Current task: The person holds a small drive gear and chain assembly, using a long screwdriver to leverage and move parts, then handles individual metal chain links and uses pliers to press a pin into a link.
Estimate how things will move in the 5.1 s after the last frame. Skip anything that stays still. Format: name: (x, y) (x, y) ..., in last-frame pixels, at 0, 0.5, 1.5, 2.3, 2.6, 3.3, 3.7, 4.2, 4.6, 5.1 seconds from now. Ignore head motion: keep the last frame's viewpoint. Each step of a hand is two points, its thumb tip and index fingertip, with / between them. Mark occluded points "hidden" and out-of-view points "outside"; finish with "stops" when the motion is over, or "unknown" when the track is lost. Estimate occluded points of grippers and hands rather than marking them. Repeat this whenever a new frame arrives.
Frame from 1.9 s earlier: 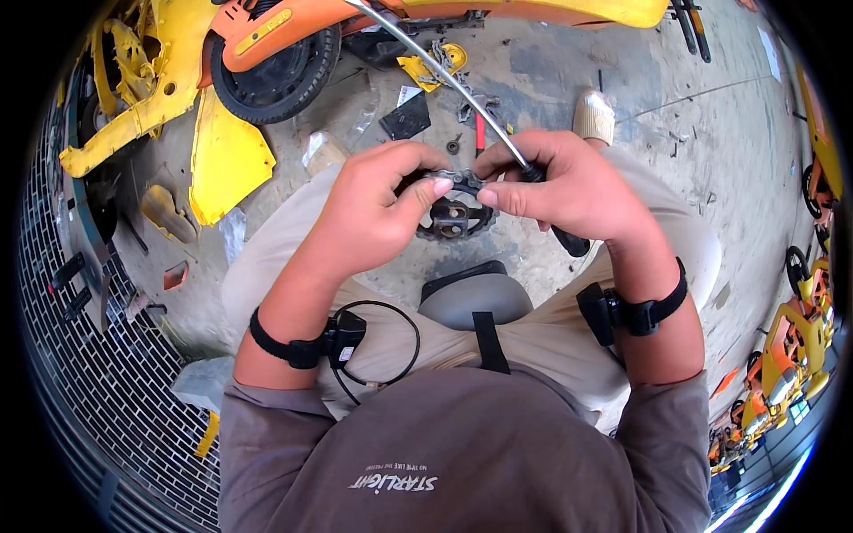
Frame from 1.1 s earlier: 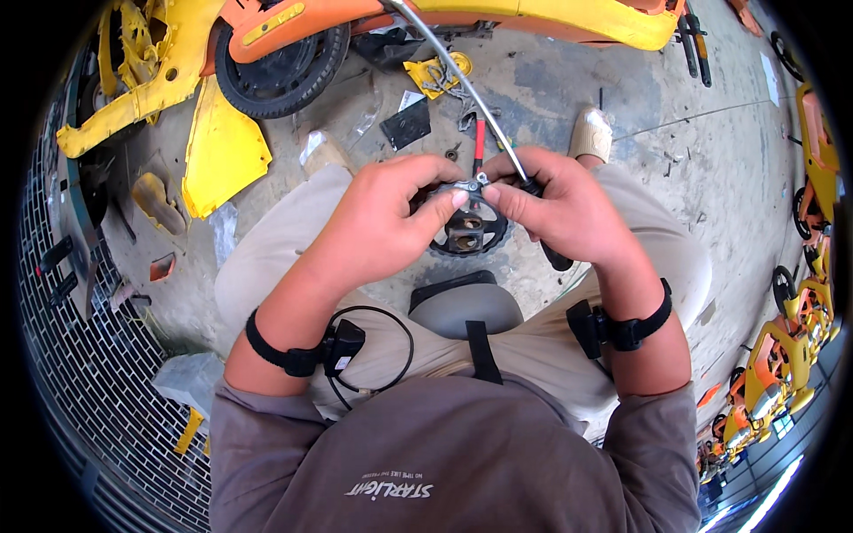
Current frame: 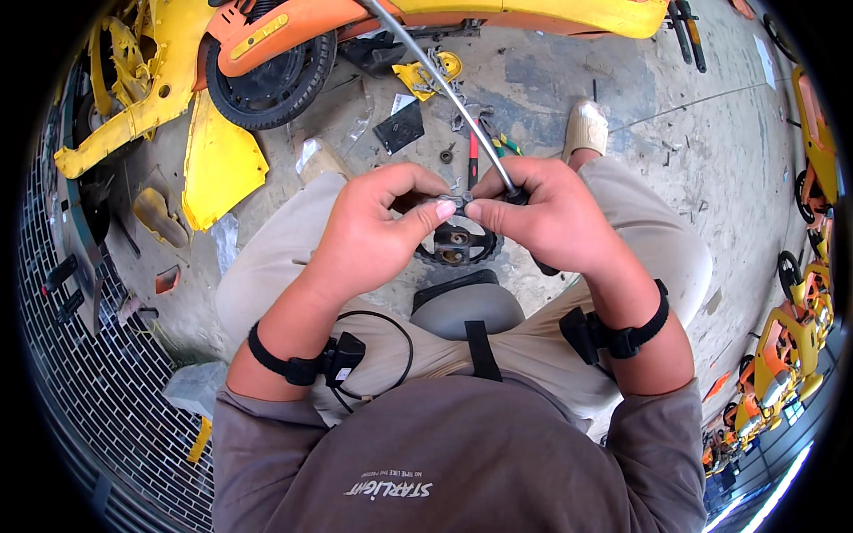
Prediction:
long black-handled screwdriver: (476, 131) (474, 131) (496, 123) (493, 125) (488, 120) (432, 160) (515, 134) (459, 139) (599, 238) (580, 259)
large black drive gear: (457, 236) (451, 245) (453, 236) (451, 240) (449, 220) (453, 233) (453, 221) (448, 214) (423, 182) (433, 200)
silver roller chain: (456, 204) (454, 207) (452, 204) (451, 210) (450, 204) (454, 235) (459, 235) (448, 221) (420, 194) (419, 212)
left hand: (449, 208)/(443, 200) (444, 208)/(442, 205) (438, 210)/(434, 204) (439, 216)/(438, 205) (430, 216)/(435, 202) (428, 234)/(448, 221) (416, 230)/(441, 220) (429, 220)/(440, 207) (404, 203)/(408, 184) (408, 216)/(415, 201)
right hand: (474, 217)/(479, 207) (471, 215)/(479, 209) (465, 212)/(474, 208) (468, 220)/(475, 212) (470, 213)/(472, 201) (478, 232)/(472, 222) (491, 197)/(483, 193) (472, 212)/(468, 202) (648, 285)/(642, 262) (644, 305)/(640, 279)

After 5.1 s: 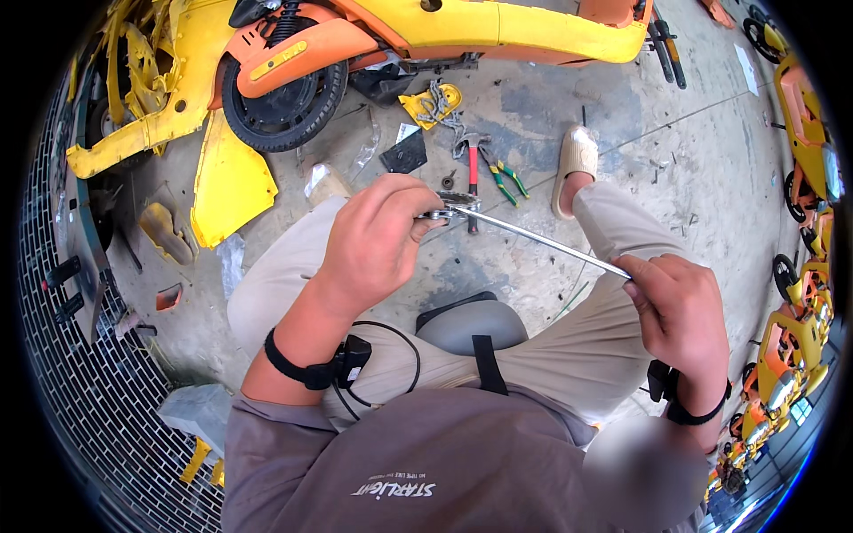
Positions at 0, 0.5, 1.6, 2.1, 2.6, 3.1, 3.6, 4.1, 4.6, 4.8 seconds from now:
long black-handled screwdriver: (576, 253) (572, 261) (553, 331) (524, 379) (569, 397) (536, 392) (507, 395) (501, 386) (516, 375) (530, 384)
large black drive gear: (446, 204) (443, 201) (463, 261) (470, 308) (463, 373) (438, 330) (446, 408) (449, 326) (429, 327) (426, 345)
silver roller chain: (435, 215) (439, 211) (467, 264) (473, 312) (494, 374) (450, 346) (451, 423) (454, 340) (387, 334) (382, 354)
left hand: (424, 220)/(432, 203) (423, 221)/(430, 204) (440, 261)/(460, 255) (453, 300)/(471, 298) (481, 376)/(483, 366) (421, 326)/(388, 284) (419, 409)/(366, 407) (425, 315)/(392, 307) (417, 327)/(397, 317) (417, 346)/(399, 341)
right hand: (637, 289)/(630, 265) (641, 312)/(634, 291) (586, 365)/(577, 372) (540, 407)/(528, 418) (590, 430)/(575, 423) (551, 429)/(546, 418) (519, 427)/(509, 435) (510, 414)/(501, 427) (540, 410)/(545, 404) (555, 415)/(559, 410)

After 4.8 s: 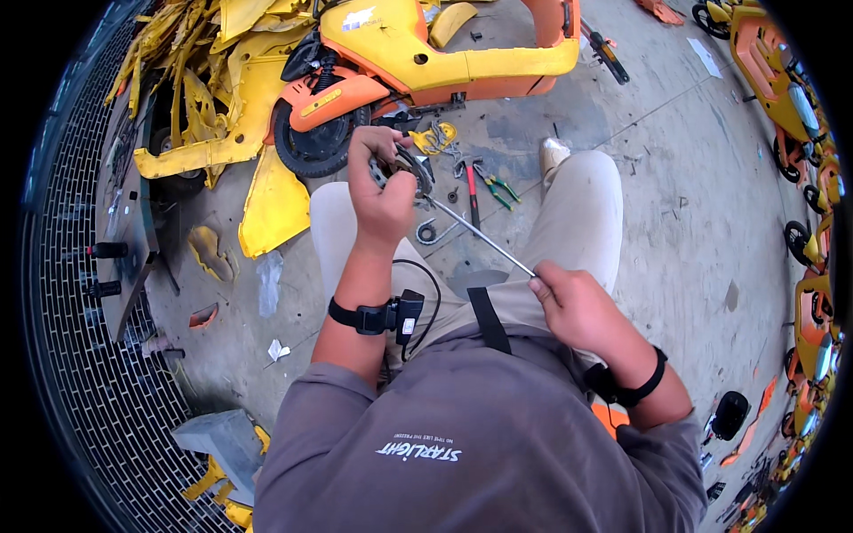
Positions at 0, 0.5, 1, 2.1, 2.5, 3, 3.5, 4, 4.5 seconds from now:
long black-handled screwdriver: (504, 253) (515, 246) (483, 249) (512, 222) (446, 77) (453, 56) (529, 161) (511, 200) (503, 199)
large black drive gear: (407, 169) (406, 173) (390, 176) (395, 159) (423, 128) (444, 95) (514, 168) (494, 167) (494, 167)
silver roller chain: (381, 175) (377, 177) (392, 196) (389, 156) (414, 132) (410, 135) (389, 142) (386, 142) (394, 186)
left hand: (403, 176)/(390, 158) (399, 178)/(388, 159) (366, 173)/(359, 157) (365, 131)/(366, 137) (387, 102)/(411, 116) (399, 107)/(413, 112) (375, 120)/(387, 127) (369, 122)/(380, 129) (368, 126)/(379, 132)
right hand: (536, 285)/(542, 287) (550, 281)/(553, 290) (515, 297)/(518, 306) (530, 259)/(540, 267) (446, 148)/(451, 139) (463, 86)/(464, 95) (527, 170)/(533, 178) (513, 212)/(518, 215) (471, 226)/(470, 230)

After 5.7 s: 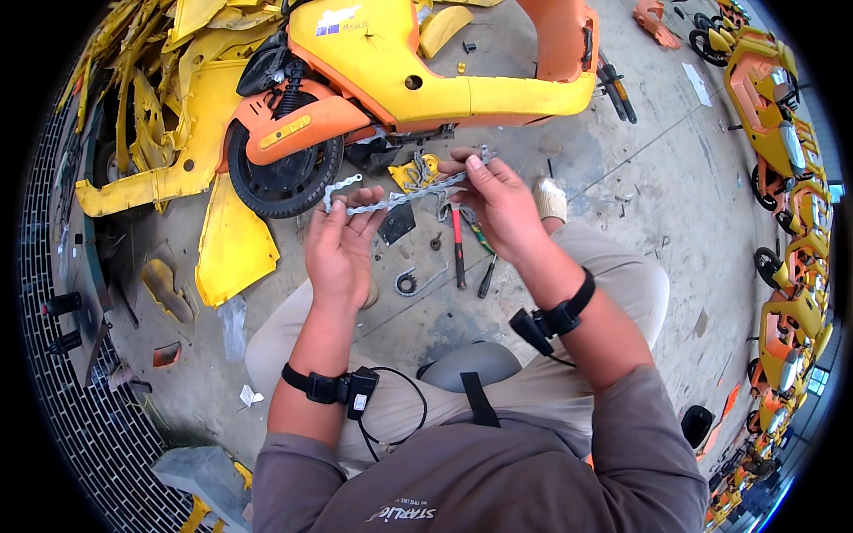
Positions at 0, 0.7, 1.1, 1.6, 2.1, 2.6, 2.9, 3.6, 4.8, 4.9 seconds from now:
silver roller chain: (404, 199) (465, 199) (519, 152) (510, 182) (509, 180) (502, 157) (497, 154) (481, 158) (469, 154) (465, 146)
silver roller chain: (424, 285) (424, 285) (424, 285) (424, 285) (424, 285) (409, 295) (403, 275) (404, 270) (462, 154) (457, 154)
small black sprocket: (407, 284) (407, 284) (407, 284) (407, 285) (410, 285) (411, 276) (413, 273) (420, 273) stops
left hand: (336, 204)/(347, 195) (418, 228)/(429, 236) (400, 282)/(391, 274) (410, 293)/(397, 282) (402, 284)/(397, 284) (398, 285)/(390, 285) (405, 282)/(396, 277) (404, 272)/(400, 273) (453, 173)/(454, 169) (450, 174)/(452, 169)
right hand: (473, 159)/(452, 157) (502, 131)/(480, 134) (510, 162)/(499, 158) (525, 160)/(514, 159) (510, 159)/(502, 155) (500, 165)/(498, 160) (495, 167)/(493, 159) (479, 167)/(479, 162) (475, 151)/(466, 149) (473, 143)/(464, 142)

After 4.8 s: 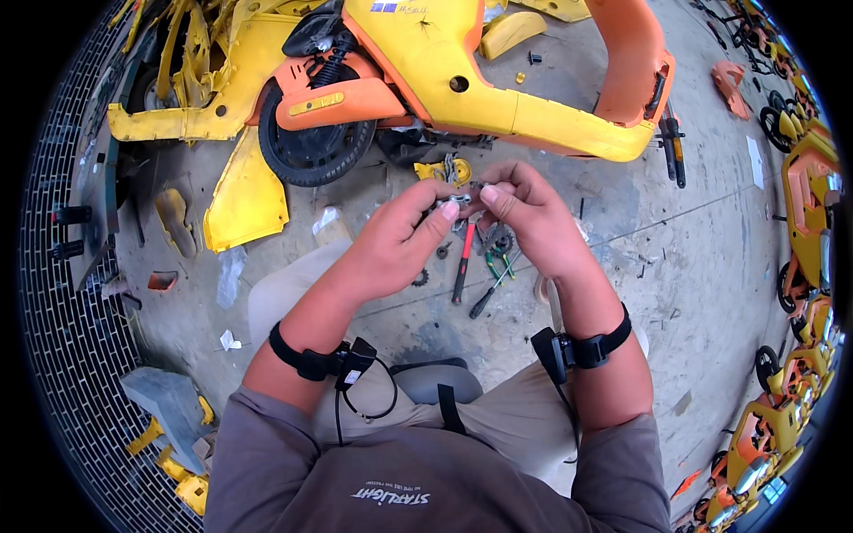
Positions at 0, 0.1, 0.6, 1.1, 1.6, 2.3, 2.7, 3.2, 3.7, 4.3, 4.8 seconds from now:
silver roller chain: (480, 189) (479, 178) (460, 182) (458, 189) (458, 202) (458, 219) (458, 208) (452, 205) (449, 212) (445, 220) (463, 208)
silver roller chain: (457, 200) (451, 197) (423, 183) (425, 191) (429, 202) (425, 213) (418, 205) (392, 274) (395, 283) (396, 307) (399, 286)
left hand: (452, 210)/(459, 202) (450, 209)/(456, 201) (438, 199)/(439, 186) (441, 211)/(442, 190) (439, 223)/(438, 205) (434, 226)/(438, 208) (434, 215)/(438, 205) (438, 205)/(438, 209) (437, 212)/(437, 217) (432, 205)/(439, 218) (432, 194)/(443, 211)
right hand: (486, 188)/(480, 181) (487, 179)/(479, 173) (469, 182)/(463, 174) (467, 191)/(460, 178) (463, 204)/(460, 189) (467, 225)/(465, 210) (461, 220)/(458, 201) (458, 216)/(454, 191) (467, 223)/(448, 196) (468, 233)/(446, 203) (459, 222)/(459, 194)

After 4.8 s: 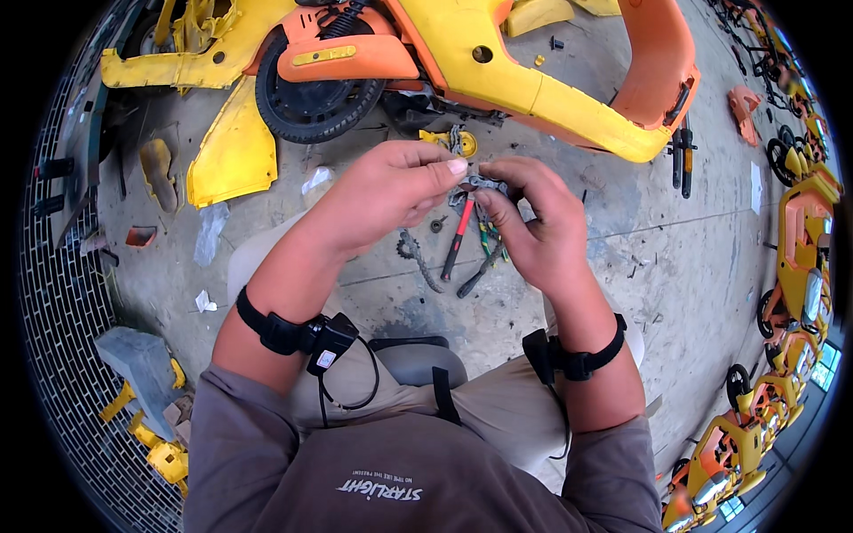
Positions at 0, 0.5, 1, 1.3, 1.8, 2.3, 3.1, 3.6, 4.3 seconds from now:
silver roller chain: (490, 185) (484, 181) (484, 186) (482, 190) (487, 195) (483, 198) (492, 196) (508, 209) (499, 205)
silver roller chain: (426, 270) (469, 180) (469, 186) (469, 189) (474, 195) (471, 197) (466, 196) (479, 205) (476, 205)
left hand: (462, 164)/(467, 184) (460, 173)/(464, 175) (460, 198)/(463, 182) (459, 203)/(462, 187) (463, 207)/(468, 190) (463, 209)/(466, 198) (463, 212)/(472, 183) (463, 215)/(481, 190) (468, 217)/(488, 191)
right hand: (483, 200)/(489, 170) (488, 196)/(492, 180) (491, 197)/(499, 187) (492, 202)/(499, 198) (496, 205)/(504, 202) (494, 205)/(501, 200) (494, 211)/(505, 187) (497, 219)/(510, 193) (507, 215)/(514, 197)

